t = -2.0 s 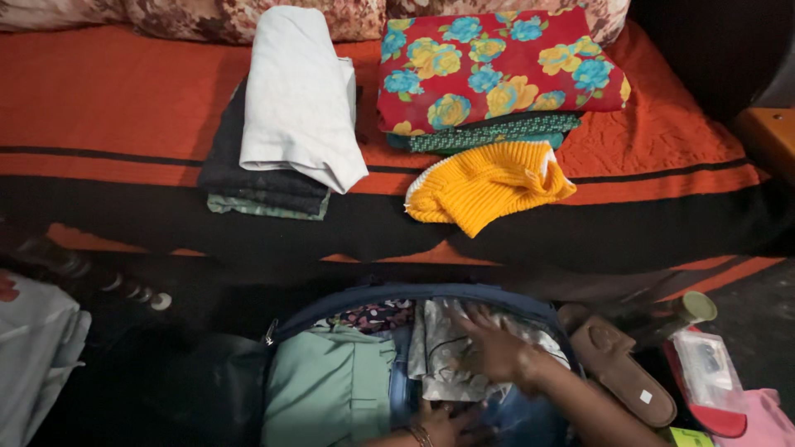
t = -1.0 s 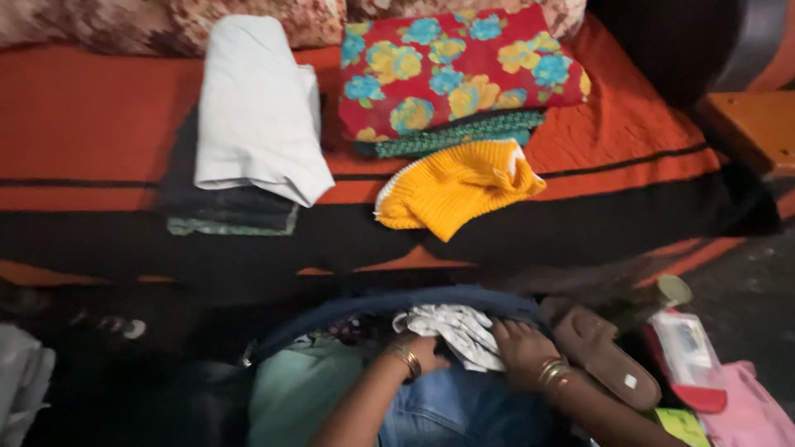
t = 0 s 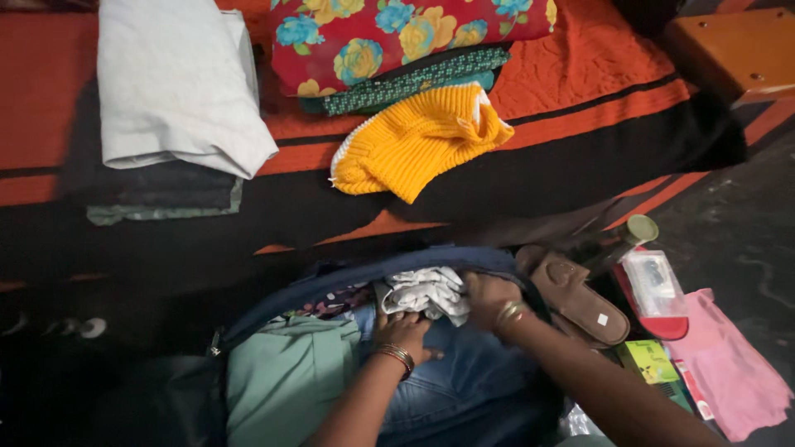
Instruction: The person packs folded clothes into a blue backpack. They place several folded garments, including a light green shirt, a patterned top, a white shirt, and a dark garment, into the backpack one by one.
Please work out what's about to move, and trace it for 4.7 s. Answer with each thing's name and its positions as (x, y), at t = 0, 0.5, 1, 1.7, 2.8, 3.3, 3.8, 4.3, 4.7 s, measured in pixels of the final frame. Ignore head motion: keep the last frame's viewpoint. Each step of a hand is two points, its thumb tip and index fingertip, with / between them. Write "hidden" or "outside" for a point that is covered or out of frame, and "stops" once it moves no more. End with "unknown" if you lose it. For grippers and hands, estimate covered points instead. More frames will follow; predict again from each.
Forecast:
white and grey patterned cloth: (430, 293) (438, 296) (433, 289) (424, 283) (396, 287) (411, 284) (423, 280) (420, 285) (427, 291)
left hand: (445, 357)/(434, 316) (441, 351)/(430, 316) (447, 358)/(440, 316) (444, 354)/(437, 312) (446, 358)/(437, 314) (437, 355)/(423, 307) (442, 333)/(412, 286) (434, 362)/(420, 293) (436, 368)/(408, 298)
right hand: (472, 310)/(468, 275) (410, 307)/(393, 270) (413, 300)/(398, 261) (458, 275)/(458, 260) (417, 295)/(402, 267) (446, 319)/(439, 299) (461, 293)/(463, 280) (429, 284)/(425, 266) (445, 308)/(436, 294)

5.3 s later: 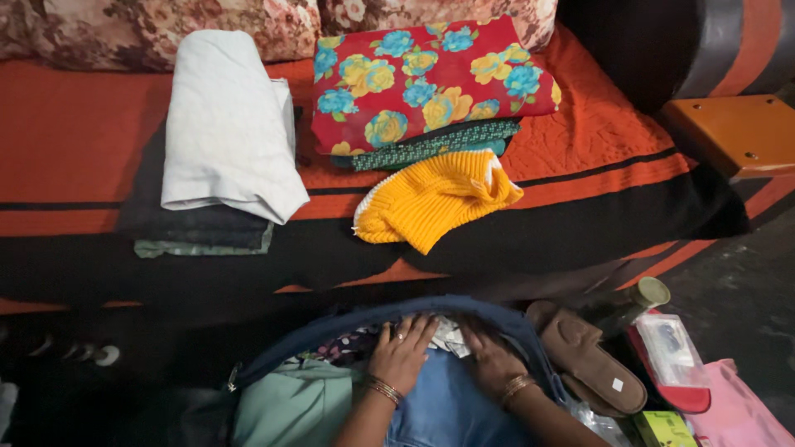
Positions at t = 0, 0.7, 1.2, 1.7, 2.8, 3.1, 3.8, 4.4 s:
white and grey patterned cloth: (447, 338) (401, 386) stops
folded white garment: (229, 129) (229, 129) (238, 133) (275, 157) (442, 335) (442, 385) (444, 404) (444, 402)
left hand: (425, 360)/(433, 320) (290, 192)/(216, 167) (241, 160)/(214, 172) (230, 170)/(212, 169) (405, 390)/(410, 342) (377, 445)/(386, 406) (382, 326)/(378, 321) (436, 440)/(433, 361)
right hand: (475, 362)/(465, 322) (409, 402)/(401, 359) (407, 392)/(400, 364) (437, 316)/(415, 307) (493, 345)/(490, 316) (496, 391)/(494, 365) (501, 423)/(495, 394) (494, 388)/(512, 358)

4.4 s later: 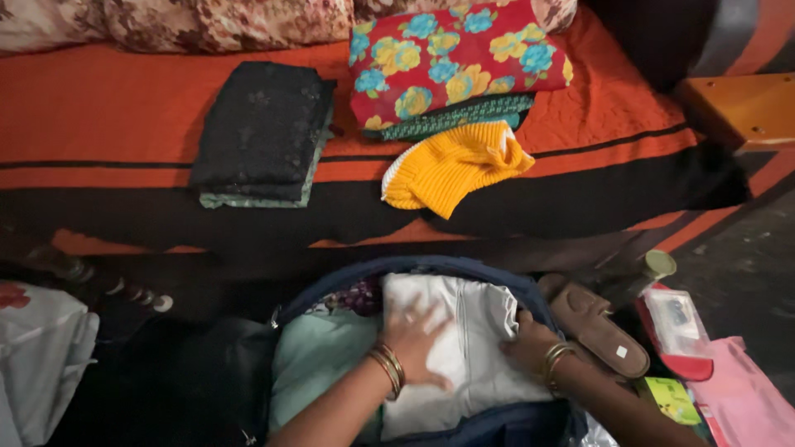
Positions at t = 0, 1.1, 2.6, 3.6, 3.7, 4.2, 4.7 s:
left hand: (446, 383)/(446, 315) (530, 432)/(547, 396) (412, 327)/(391, 294) (486, 417)/(474, 344) (478, 435)/(490, 364) (473, 400)/(450, 331) (445, 387)/(424, 325)
right hand: (502, 344)/(521, 321) (532, 364)/(536, 331) (502, 349)/(506, 332) (511, 406)/(482, 334) (523, 411)/(487, 327) (533, 397)/(495, 325) (535, 397)/(499, 330)

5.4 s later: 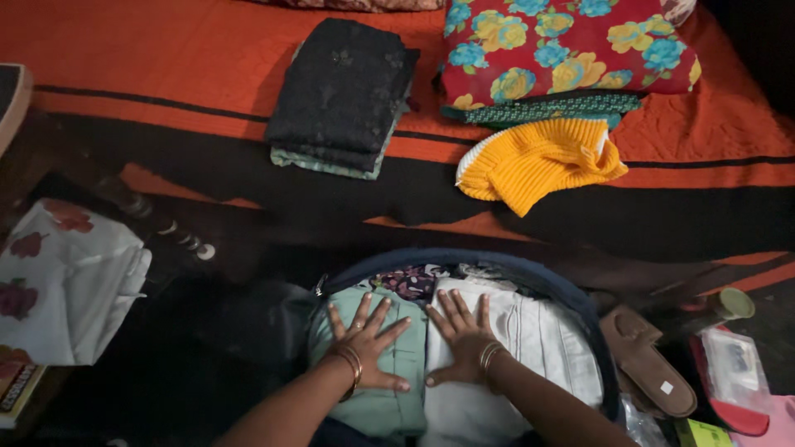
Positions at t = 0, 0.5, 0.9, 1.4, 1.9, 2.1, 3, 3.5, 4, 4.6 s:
folded black garment: (343, 92) (343, 92) (343, 92) (343, 92) (345, 90) (348, 85) (399, 189) (498, 320) (425, 351) (398, 345)
left hand: (406, 392)/(408, 319) (366, 429)/(395, 345) (367, 430)/(401, 348) (361, 196)/(355, 130) (347, 164)/(351, 119) (346, 154)/(341, 115) (398, 259)/(412, 222) (410, 433)/(392, 416) outside (376, 355)/(368, 337)
right hand: (428, 386)/(432, 303) (451, 430)/(419, 378) outside/(414, 386) (416, 416)/(390, 400) (409, 418)/(388, 400) (408, 416)/(385, 401) (464, 219)/(405, 219) (507, 311)/(499, 293) (446, 326)/(435, 330) (410, 352)/(401, 345)

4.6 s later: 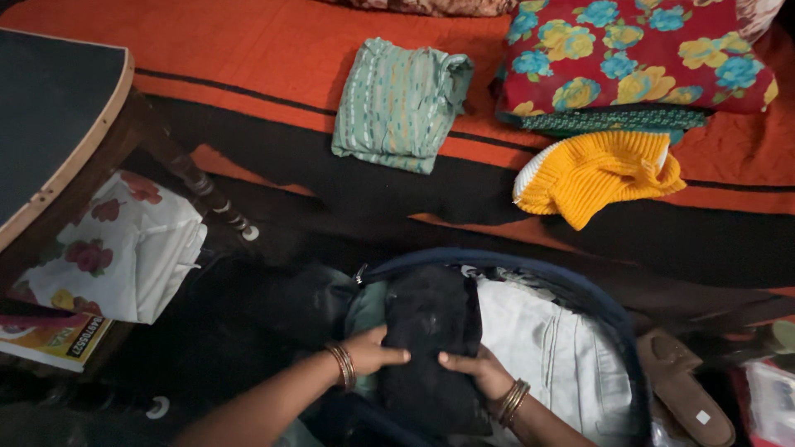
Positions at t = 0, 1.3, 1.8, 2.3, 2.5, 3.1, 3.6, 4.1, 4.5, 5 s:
folded black garment: (431, 345) (409, 345) (410, 334) stops
left hand: (408, 352)/(399, 334) (381, 399)/(374, 387) (400, 435)/(385, 409) (392, 431)/(400, 416) (412, 349)/(423, 325) (420, 307)/(406, 272) (416, 302)/(410, 271) (426, 306)/(417, 274) (425, 309)/(416, 280) (416, 184)/(399, 96)
right hand: (444, 353)/(433, 345) (382, 340)/(397, 277) (382, 380)/(380, 303) (385, 412)/(357, 337) (380, 412)/(366, 350) (409, 375)/(428, 295) (411, 424)/(388, 409) (402, 424)/(374, 407) (402, 416)/(380, 407) (420, 366)/(415, 370)

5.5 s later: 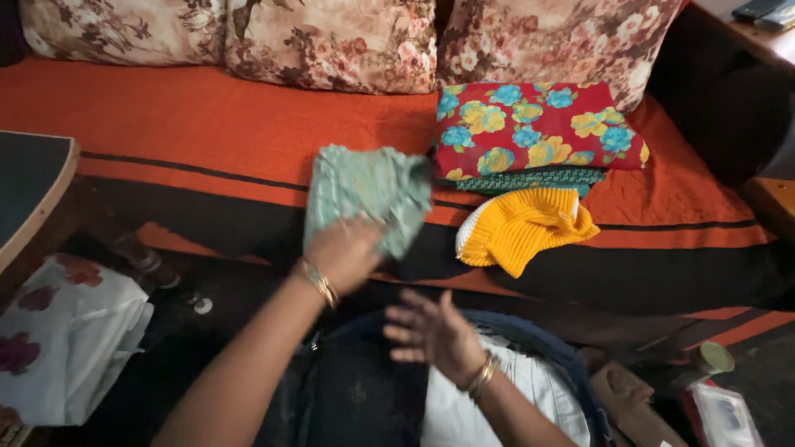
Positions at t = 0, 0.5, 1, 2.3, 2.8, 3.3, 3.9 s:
light green patterned top: (368, 201) (449, 359) (461, 403) (459, 400) (458, 399) (468, 404) (468, 404)
left hand: (376, 254)/(380, 228) outside/(477, 416) outside outside outside outside outside/(477, 444)
right hand: (448, 295)/(402, 300) (465, 376)/(456, 362) (471, 384)/(473, 374) (440, 404)/(427, 364) (431, 402)/(415, 370) (437, 384)/(425, 355) (542, 130)/(529, 142)

